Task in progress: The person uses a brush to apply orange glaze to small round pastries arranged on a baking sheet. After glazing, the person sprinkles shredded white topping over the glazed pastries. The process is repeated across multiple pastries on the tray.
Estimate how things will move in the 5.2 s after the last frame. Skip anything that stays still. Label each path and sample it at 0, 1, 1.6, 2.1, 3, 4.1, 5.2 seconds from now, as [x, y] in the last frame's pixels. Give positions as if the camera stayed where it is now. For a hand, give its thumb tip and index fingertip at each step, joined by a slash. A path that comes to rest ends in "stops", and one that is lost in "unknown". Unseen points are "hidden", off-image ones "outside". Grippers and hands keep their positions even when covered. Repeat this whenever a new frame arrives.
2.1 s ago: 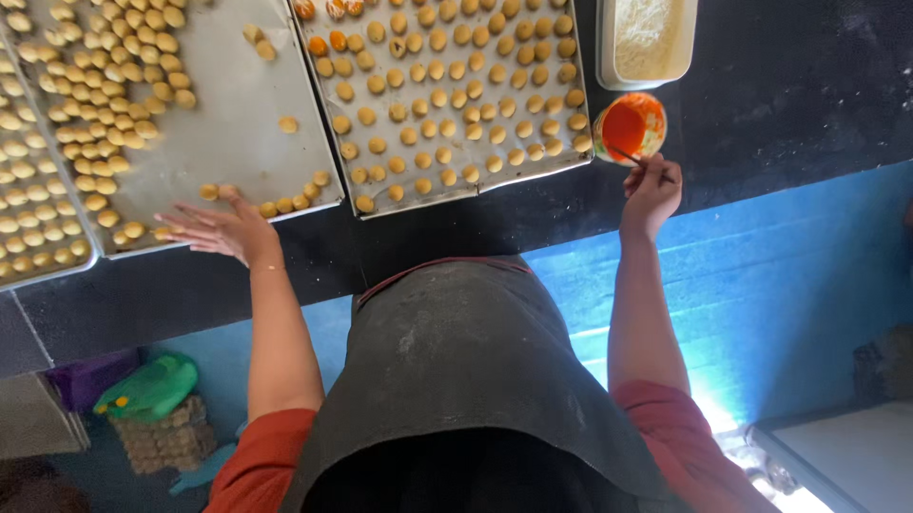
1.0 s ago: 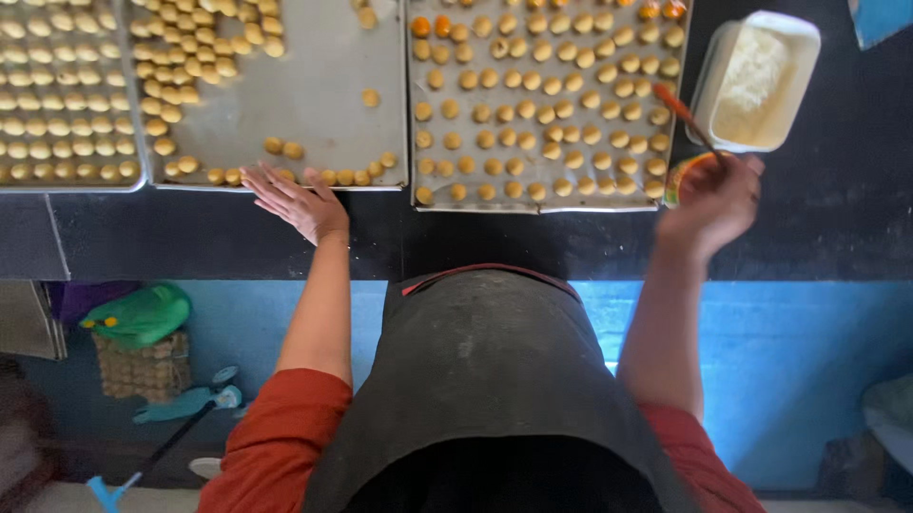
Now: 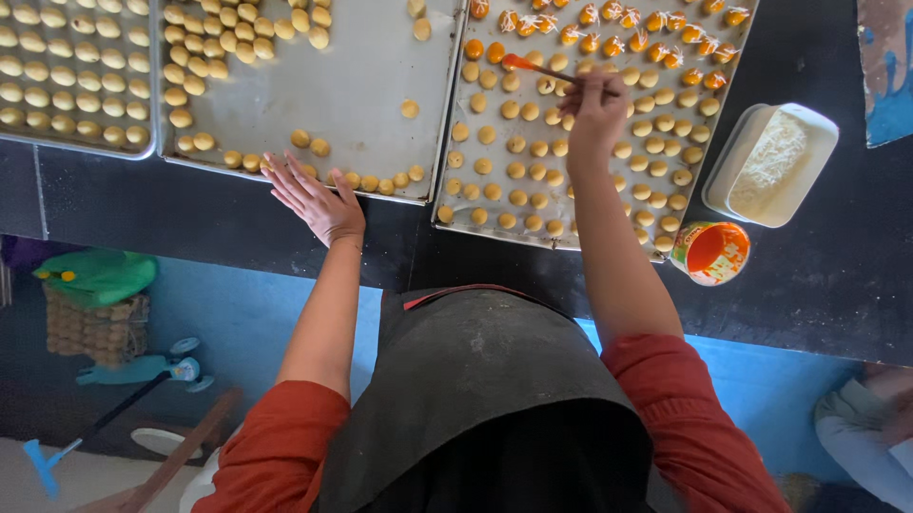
right hand: [598, 69]/[578, 81] [554, 64]/[549, 88] [568, 69]/[560, 85] [560, 85]/[552, 99] [575, 84]/[564, 96] [569, 91]/[561, 102] [561, 52]/[558, 66]

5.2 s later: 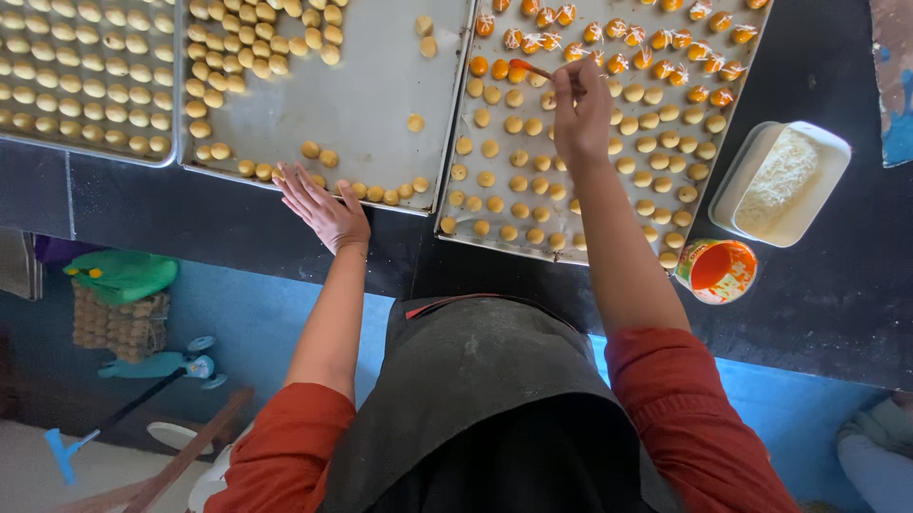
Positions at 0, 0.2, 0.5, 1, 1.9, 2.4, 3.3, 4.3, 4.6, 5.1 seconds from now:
small glazing brush with brown handle: [549, 76] [557, 79] [560, 98] [549, 108] [752, 307] [734, 231] [601, 94] [600, 79] [573, 89] [557, 106]
right hand: [561, 70]/[558, 83] [574, 73]/[569, 87] [577, 97]/[571, 109] [559, 114]/[556, 119] [800, 330]/[769, 326] [769, 267]/[758, 269] [648, 94]/[625, 103] [642, 70]/[622, 84] [588, 91]/[580, 94] [573, 116]/[565, 114]

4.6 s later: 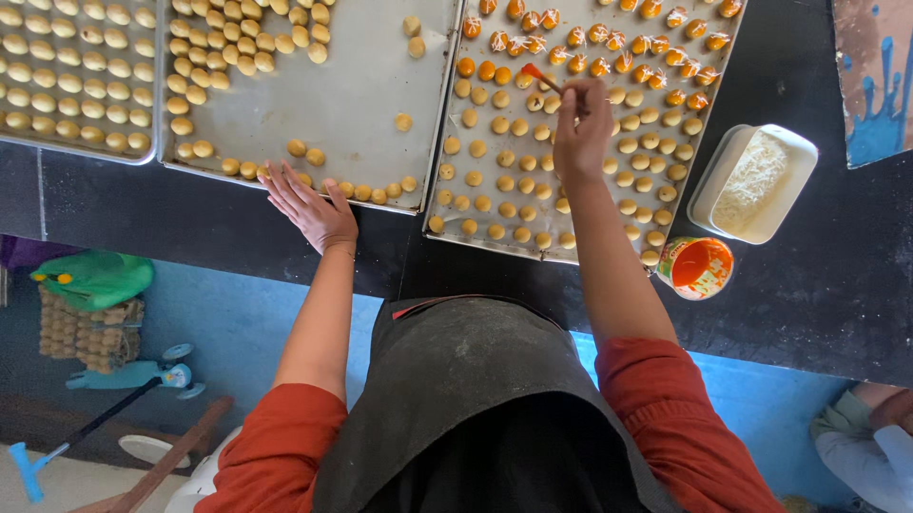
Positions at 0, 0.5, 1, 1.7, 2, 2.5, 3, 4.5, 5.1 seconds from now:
small glazing brush with brown handle: [558, 90] [543, 107] [545, 106] [562, 106] [561, 93] [564, 108] [553, 115] [678, 177] [738, 291]
right hand: [572, 91]/[565, 95] [558, 116]/[550, 114] [558, 115]/[554, 113] [588, 114]/[578, 118] [585, 99]/[572, 108] [587, 114]/[576, 121] [569, 122]/[564, 124] [730, 222]/[710, 195] [778, 317]/[748, 307]

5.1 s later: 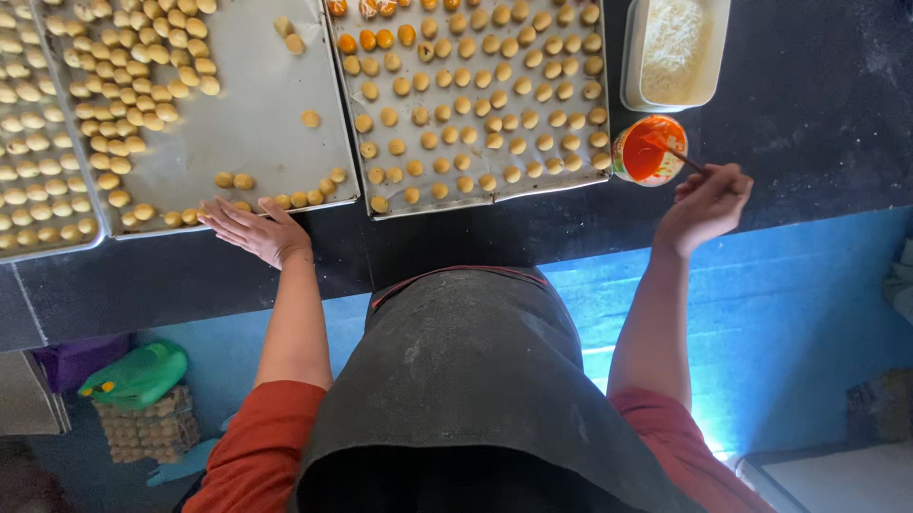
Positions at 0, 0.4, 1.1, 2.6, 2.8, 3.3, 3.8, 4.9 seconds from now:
small glazing brush with brown handle: [685, 160] [685, 161] [472, 26] [458, 18] [437, 21] [434, 45] [450, 40] [473, 41]
right hand: [732, 169]/[701, 171] [734, 174]/[704, 174] [510, 9]/[496, 22] [481, 13]/[471, 24] [453, 17]/[450, 27] [452, 48]/[443, 50] [474, 48]/[465, 51] [506, 38]/[494, 48]

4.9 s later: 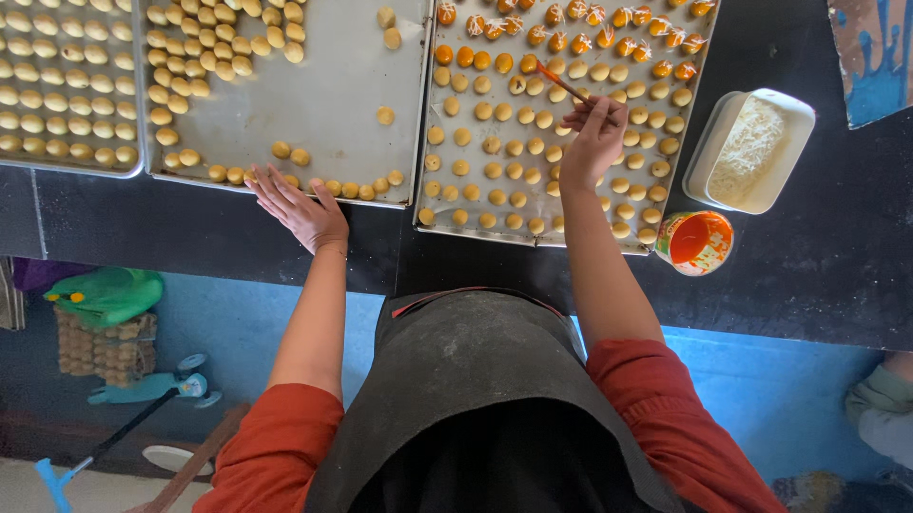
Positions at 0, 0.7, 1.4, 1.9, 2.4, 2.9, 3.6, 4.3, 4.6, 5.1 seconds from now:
small glazing brush with brown handle: [573, 93] [763, 263] [725, 259] [724, 261] [724, 265] [724, 266] [748, 272] [769, 277] [674, 118] [622, 80]
right hand: [608, 102]/[591, 105] [814, 275]/[776, 270] [741, 255]/[719, 270] [750, 263]/[726, 267] [749, 255]/[721, 265] [768, 265]/[735, 270] [794, 283]/[765, 283] [817, 303]/[784, 286] [738, 146]/[706, 136] [675, 78]/[648, 84]

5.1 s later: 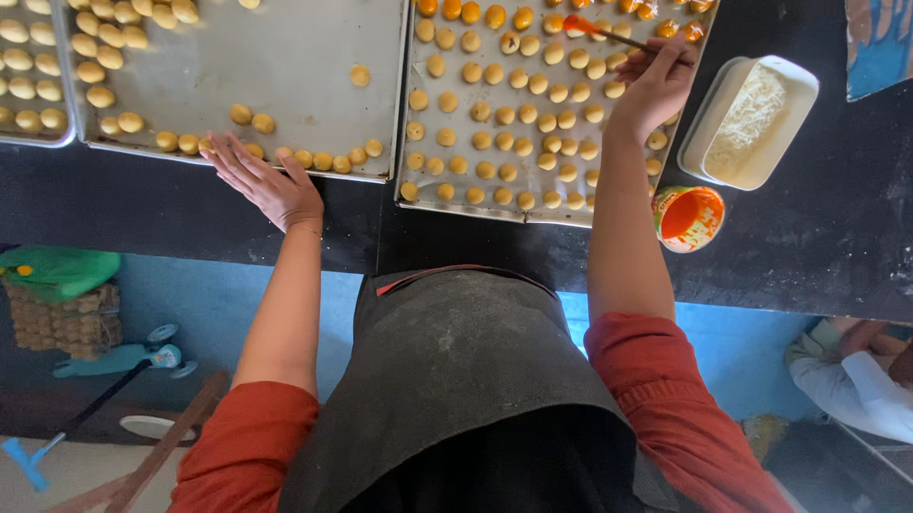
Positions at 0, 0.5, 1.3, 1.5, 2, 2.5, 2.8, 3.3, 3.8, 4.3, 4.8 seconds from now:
small glazing brush with brown handle: [625, 40] [613, 25] [600, 37] [597, 32] [602, 38] [600, 44] [579, 35] [579, 57] [602, 63] [599, 64] [590, 67]
right hand: [684, 40]/[653, 47] [664, 19]/[638, 31] [639, 35]/[616, 45] [617, 26]/[600, 35] [622, 34]/[608, 49] [623, 46]/[607, 54] [596, 40]/[584, 42] [598, 66]/[589, 69] [631, 73]/[611, 73] [634, 74]/[610, 77] [620, 76]/[599, 76]

